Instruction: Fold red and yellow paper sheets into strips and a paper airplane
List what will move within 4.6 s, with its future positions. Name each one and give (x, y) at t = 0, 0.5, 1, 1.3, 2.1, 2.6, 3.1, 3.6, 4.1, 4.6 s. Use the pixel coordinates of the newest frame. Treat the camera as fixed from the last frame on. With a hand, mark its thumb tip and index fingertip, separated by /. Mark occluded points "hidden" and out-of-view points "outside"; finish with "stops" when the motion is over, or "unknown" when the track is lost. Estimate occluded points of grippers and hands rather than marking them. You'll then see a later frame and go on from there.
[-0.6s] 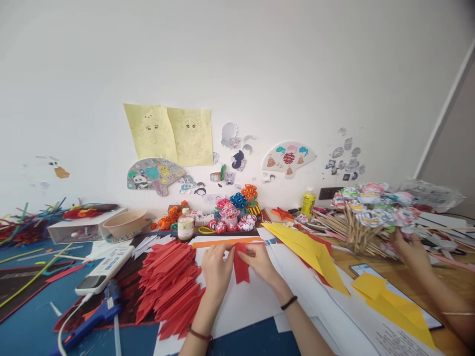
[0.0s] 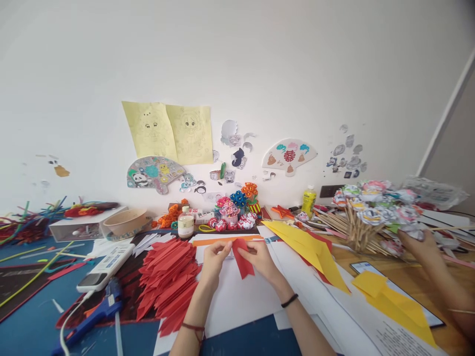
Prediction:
small red paper sheet: (243, 258) (244, 259) (244, 261) (245, 261) (246, 264) (249, 260) (249, 261) (242, 237) (244, 238) (239, 240)
left hand: (232, 242)/(233, 248) (236, 244)/(236, 248) (236, 246)/(236, 248) (235, 245)/(236, 248) (236, 246)/(236, 251) (238, 249)/(234, 260) (238, 248)/(237, 250) (240, 246)/(234, 252) (240, 255)/(239, 239) (240, 253)/(243, 254)
right hand: (239, 250)/(235, 250) (238, 250)/(240, 257) (237, 252)/(237, 257) (237, 252)/(235, 254) (237, 254)/(250, 263) (242, 248)/(240, 253) (240, 254)/(247, 261) (242, 243)/(243, 254) (246, 241)/(249, 253) (243, 245)/(244, 256)

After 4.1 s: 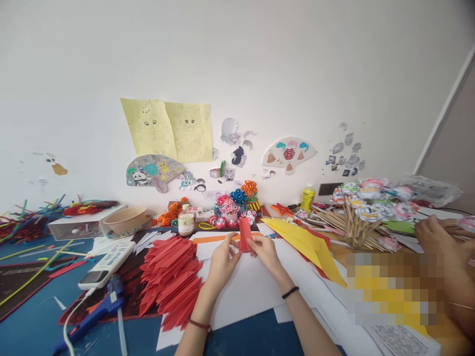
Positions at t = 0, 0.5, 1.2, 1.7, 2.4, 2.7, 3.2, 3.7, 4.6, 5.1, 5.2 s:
left hand: (241, 251)/(240, 236) (241, 250)/(244, 250) (243, 254)/(247, 254) (237, 242)/(235, 240) (235, 241)/(236, 247) (236, 241)/(237, 247) (240, 245)/(240, 252) (237, 243)/(236, 252) (236, 241)/(237, 249) (238, 243)/(237, 250) (233, 240)/(234, 243)
right hand: (247, 237)/(250, 250) (244, 242)/(245, 253) (244, 241)/(244, 252) (242, 245)/(239, 241) (238, 249)/(236, 246) (240, 244)/(238, 242) (242, 243)/(241, 245) (240, 246)/(241, 250) stops

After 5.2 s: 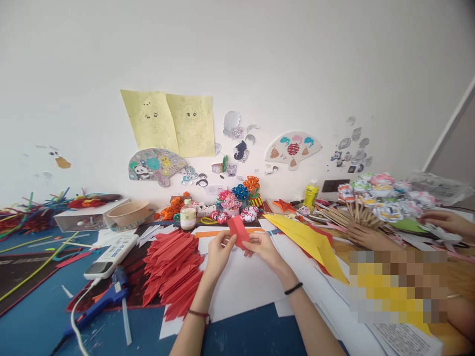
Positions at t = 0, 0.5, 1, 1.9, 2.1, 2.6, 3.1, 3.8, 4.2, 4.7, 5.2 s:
small red paper sheet: (238, 231) (246, 251) (244, 253) (245, 253) (245, 254) (246, 255) (247, 253) (247, 248) (240, 230) (244, 229) (247, 233)
left hand: (235, 236)/(236, 239) (238, 240)/(238, 246) (236, 241)/(239, 241) (237, 238)/(237, 240) (237, 239)/(237, 241) (237, 238)/(238, 242) (237, 238)/(238, 243) (238, 242)/(237, 252) (234, 234)/(232, 236) (242, 239)/(239, 246) (236, 246)/(246, 244)
right hand: (243, 242)/(241, 245) (243, 243)/(239, 241) (239, 242)/(238, 244) (239, 244)/(238, 245) (238, 245)/(240, 248) (239, 244)/(244, 252) (240, 243)/(242, 249) (240, 242)/(244, 247) (248, 232)/(256, 218) (246, 234)/(248, 245) (247, 237)/(251, 245)

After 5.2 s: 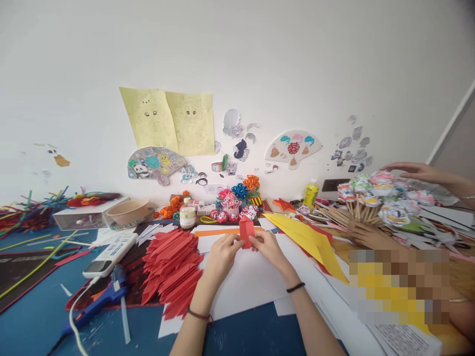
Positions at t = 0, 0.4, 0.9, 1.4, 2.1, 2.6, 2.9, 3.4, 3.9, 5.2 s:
small red paper sheet: (246, 231) (244, 233) (244, 229) (246, 232) (245, 233) (245, 231) (245, 230) (246, 229) (247, 229) (251, 265)
left hand: (236, 244)/(245, 243) (242, 246)/(246, 248) (238, 239)/(239, 237) (239, 238)/(236, 232) (241, 239)/(236, 238) (240, 239)/(237, 245) (239, 237)/(237, 246) (242, 239)/(241, 247) (243, 241)/(241, 249) (241, 262)/(241, 263)
right hand: (247, 236)/(250, 244) (247, 238)/(251, 247) (244, 239)/(240, 239) (243, 241)/(239, 240) (242, 242)/(239, 243) (243, 240)/(241, 244) (242, 240)/(241, 244) (244, 238)/(245, 243) (244, 236)/(245, 242) (260, 263)/(265, 265)

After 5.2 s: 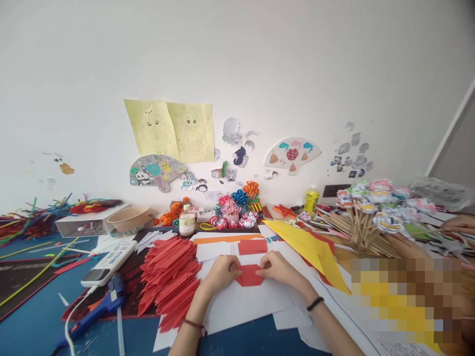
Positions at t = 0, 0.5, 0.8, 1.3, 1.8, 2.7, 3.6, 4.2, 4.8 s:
left hand: (239, 272)/(240, 274) (238, 272)/(244, 268) (239, 268)/(245, 268) (238, 267)/(244, 265) (238, 267)/(243, 267) (237, 264)/(244, 269) (236, 268)/(245, 271) (240, 263)/(245, 269) (240, 270)/(240, 277)
right hand: (259, 273)/(264, 276) (260, 272)/(261, 269) (260, 269)/(258, 266) (261, 269)/(258, 266) (261, 267)/(258, 265) (260, 267)/(256, 267) (260, 267)/(257, 269) (261, 265)/(258, 273) (259, 265)/(256, 273)

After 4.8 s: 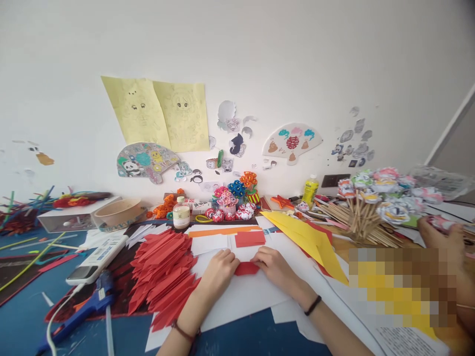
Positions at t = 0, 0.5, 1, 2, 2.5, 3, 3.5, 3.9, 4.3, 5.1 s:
left hand: (236, 264)/(236, 270) (239, 272)/(236, 276) (239, 272)/(236, 275) (232, 270)/(235, 275) (227, 272)/(233, 276) (234, 265)/(238, 264) (240, 264)/(242, 268) (236, 261)/(238, 266) (240, 262)/(241, 268) (251, 267)/(252, 263)
right hand: (257, 258)/(253, 267) (260, 261)/(258, 273) (258, 265)/(257, 274) (258, 264)/(255, 273) (267, 265)/(259, 268) (254, 263)/(252, 265) (255, 263)/(252, 270) (252, 263)/(252, 265) (257, 260)/(256, 266) (249, 269)/(245, 262)

